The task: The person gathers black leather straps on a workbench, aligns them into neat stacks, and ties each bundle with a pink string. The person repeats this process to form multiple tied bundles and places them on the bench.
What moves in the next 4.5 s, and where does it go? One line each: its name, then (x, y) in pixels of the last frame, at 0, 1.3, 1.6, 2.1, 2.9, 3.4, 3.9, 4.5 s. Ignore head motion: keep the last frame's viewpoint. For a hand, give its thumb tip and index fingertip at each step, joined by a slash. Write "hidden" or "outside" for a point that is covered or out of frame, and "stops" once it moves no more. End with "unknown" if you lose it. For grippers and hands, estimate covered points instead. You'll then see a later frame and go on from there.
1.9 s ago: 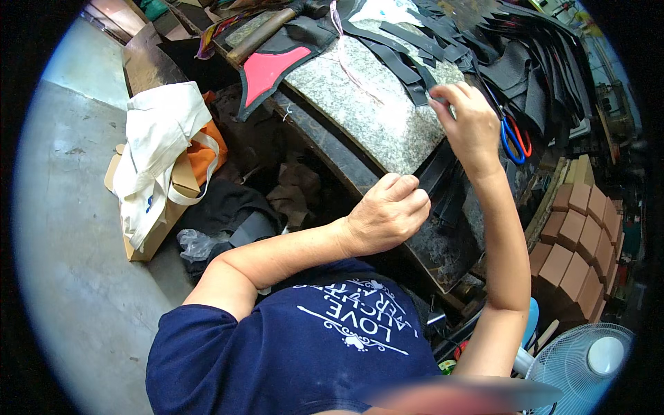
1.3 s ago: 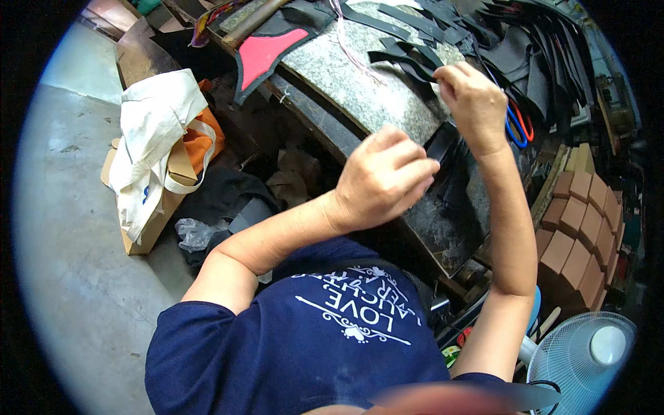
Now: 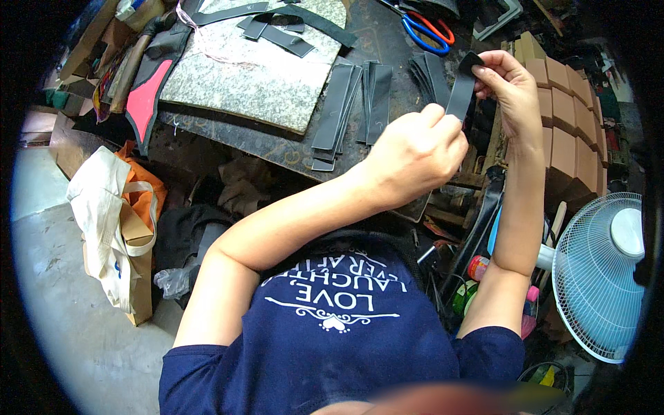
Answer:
black leather strap: (272, 19) (272, 19) (272, 19) (304, 29) (346, 111) (408, 153) (443, 85) hidden
left hand: (445, 153)/(454, 138) (343, 125)/(345, 114) (345, 126)/(341, 122) (321, 93)/(322, 67) (347, 113)/(348, 75) (406, 164)/(422, 127) (447, 134)/(451, 103) (445, 152)/(439, 122)
right hand: (473, 66)/(472, 57) (366, 44)/(368, 40) (310, 21)/(314, 14) (322, 31)/(328, 45) (360, 161)/(374, 158) (429, 125)/(438, 110) (446, 65)/(439, 54) (432, 91)/(441, 87)

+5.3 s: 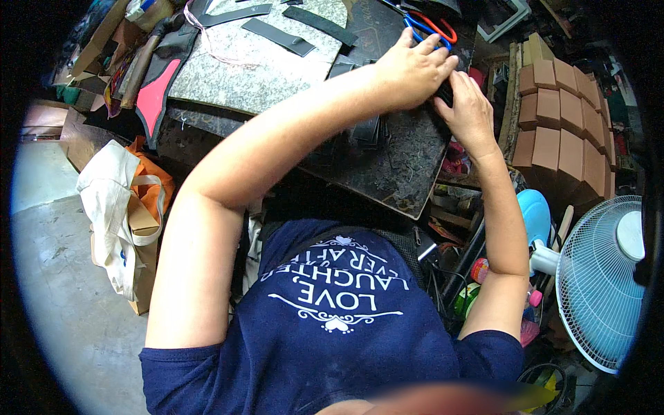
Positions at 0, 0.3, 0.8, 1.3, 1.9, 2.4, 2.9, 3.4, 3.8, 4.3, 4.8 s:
stack of black leather straps: (444, 89) (444, 80) (436, 78) (264, 46) (243, 92) (238, 80) (242, 87) (193, 79) (204, 87) (231, 77) (235, 76)
black leather strap: (278, 36) (278, 36) (278, 36) (278, 36) (279, 36) outside (273, 66) (246, 61) hidden hidden hidden
left hand: (428, 77)/(457, 54) (426, 69)/(437, 56) (427, 64)/(444, 40) (353, 29)/(370, 33) (234, 51)/(250, 49) (282, 37)/(255, 29) (244, 40)/(249, 34) (231, 43)/(224, 32) (251, 46)/(256, 38) (267, 42)/(262, 34) (270, 40)/(262, 33)
right hand: (436, 97)/(447, 67) (443, 95)/(449, 63) (453, 91)/(455, 69) (371, 66)/(364, 43) (296, 34)/(311, 28) outside (293, 63)/(270, 50) (276, 46)/(286, 26) (289, 93)/(297, 93) (246, 10)/(242, 3) (265, 19)/(258, 8)

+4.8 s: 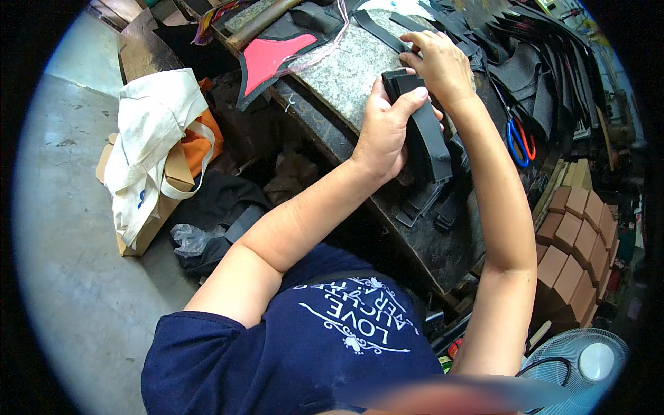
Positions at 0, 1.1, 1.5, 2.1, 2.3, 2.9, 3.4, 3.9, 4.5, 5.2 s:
black leather strap: (384, 34) (468, 77) (424, 95) (418, 115) hidden hidden hidden hidden hidden hidden
black leather strap: (452, 88) (452, 88) (452, 88) (452, 88) (452, 88) (468, 96) (473, 130) (500, 191) (502, 202) (510, 196)
left hand: (425, 91)/(413, 74) (424, 86)/(410, 77) (417, 84)/(411, 76) (419, 81)/(412, 81) (411, 77)/(406, 80) (423, 84)/(409, 80) (428, 85)/(413, 79) (423, 84)/(411, 76) (415, 80)/(407, 76) (421, 82)/(412, 77)
right hand: (405, 54)/(405, 39) (490, 117)/(489, 77) (448, 152)/(430, 112) (427, 162)/(418, 109) (429, 200)/(424, 180) (472, 94)/(466, 93) (482, 127)/(476, 122) (501, 189)/(501, 194) (513, 200)/(505, 189) (505, 192)/(507, 194)

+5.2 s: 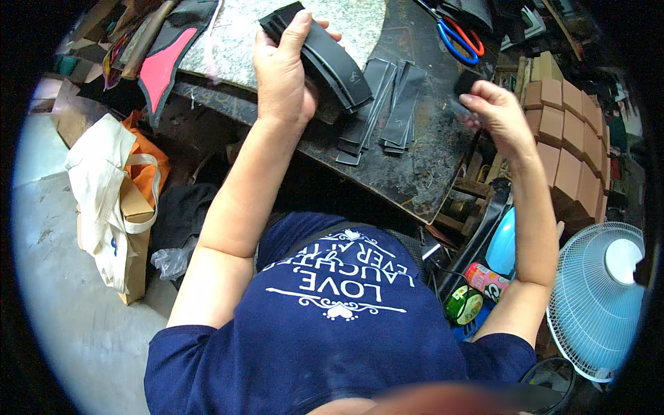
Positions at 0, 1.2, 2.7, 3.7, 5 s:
black leather strap: (464, 95) (450, 106) (449, 106) (442, 115) hidden
left hand: (304, 14)/(298, 15) (302, 16)/(297, 14) (303, 15)/(308, 17) (305, 24)/(310, 26) (322, 25)/(300, 14)
right hand: (460, 95)/(463, 97) (460, 93)/(458, 94) (458, 94)/(456, 95) (455, 93)/(450, 91) (338, 33)/(352, 29)

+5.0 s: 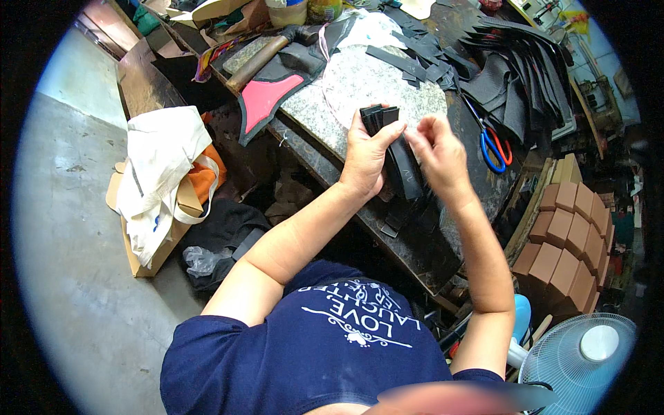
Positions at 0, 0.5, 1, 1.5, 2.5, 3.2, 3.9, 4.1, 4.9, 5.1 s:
black leather strap: (396, 62) (395, 61) (404, 138) (395, 149) (393, 148) hidden hidden hidden hidden hidden
black leather strap: hidden hidden hidden hidden hidden (415, 67) (450, 117) (408, 134) (389, 133) (389, 133)
left hand: (402, 123)/(386, 106) (402, 121)/(386, 108) (392, 114)/(384, 104) (386, 110)/(384, 107) (378, 107)/(378, 108) (386, 109)/(383, 108) (390, 111)/(389, 110) (387, 111)/(392, 106) (376, 109)/(380, 109) (378, 110)/(381, 110)
right hand: (409, 131)/(419, 129) (407, 70)/(412, 61) (414, 138)/(412, 125) (410, 156)/(398, 125) (419, 204)/(413, 191) (407, 70)/(424, 69) (457, 105)/(449, 104) (414, 145)/(417, 155) (431, 61)/(435, 56) (431, 59)/(438, 59)

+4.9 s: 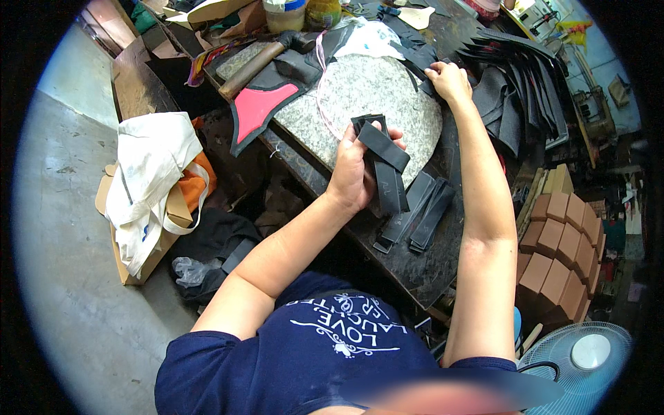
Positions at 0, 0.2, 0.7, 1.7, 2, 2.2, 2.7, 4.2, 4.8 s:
stack of black leather straps: (385, 172) (385, 171) (384, 172) (386, 169) (398, 175) (415, 216) (430, 280) (428, 277) (451, 281)
black leather strap: (384, 147) (384, 148) (381, 147) (383, 143) (408, 154) (472, 224) (459, 276) (441, 280) hidden
black leather strap: (420, 68) (420, 68) (433, 108) hidden hidden hidden hidden hidden hidden
left hand: (372, 123)/(376, 122) (373, 123)/(377, 123) (371, 122)/(377, 124) (373, 120)/(377, 121) (389, 124)/(389, 119) (419, 175)/(421, 151) (455, 257)/(452, 250) (446, 244)/(448, 235) (462, 291)/(468, 259)
right hand: (427, 72)/(432, 67) (428, 71)/(434, 70) (445, 121)/(443, 113) (414, 139)/(411, 123) (418, 166)/(421, 155) (478, 216)/(480, 205) (475, 266)/(474, 266) (451, 266)/(459, 263) (444, 306)/(451, 257)

